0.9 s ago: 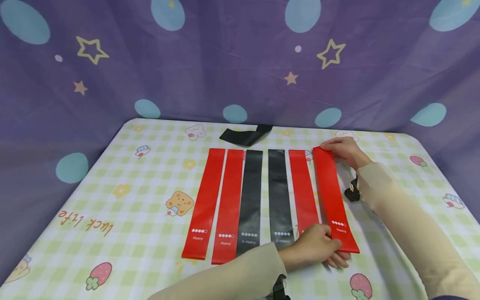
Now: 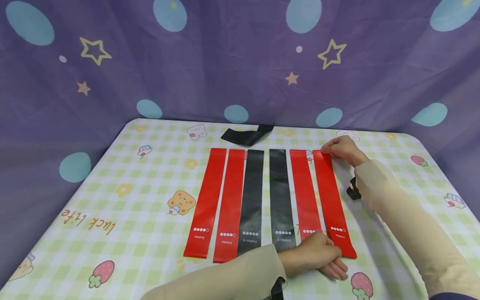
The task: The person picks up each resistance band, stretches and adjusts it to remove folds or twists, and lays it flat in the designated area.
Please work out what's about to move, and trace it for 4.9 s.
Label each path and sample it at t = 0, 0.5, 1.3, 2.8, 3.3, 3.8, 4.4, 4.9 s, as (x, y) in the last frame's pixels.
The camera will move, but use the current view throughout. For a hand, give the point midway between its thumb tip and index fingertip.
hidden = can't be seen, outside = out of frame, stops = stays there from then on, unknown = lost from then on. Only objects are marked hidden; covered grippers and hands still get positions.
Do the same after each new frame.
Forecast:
black resistance band: (248, 137) (248, 137) (248, 137) (249, 134) (256, 134) (260, 132) (268, 136) (272, 142)
left hand: (337, 257) (330, 263) (288, 197) (240, 147) (249, 141) (251, 140) (261, 145) (264, 155)
right hand: (316, 149) (314, 143) (286, 137) (250, 134) (250, 125) (255, 114) (262, 108) (267, 109)

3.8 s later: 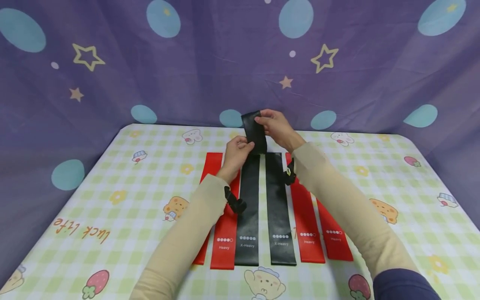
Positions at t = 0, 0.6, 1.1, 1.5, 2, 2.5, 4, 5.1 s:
black resistance band: (256, 135) (264, 139) (267, 145) (271, 150) (278, 154) (285, 165) (327, 189) (356, 205)
left hand: (247, 144) (257, 148) (260, 158) (263, 165) (269, 177) (279, 189) (325, 220) (359, 242)
right hand: (250, 118) (257, 112) (262, 112) (267, 113) (276, 114) (284, 116) (317, 136) (341, 153)

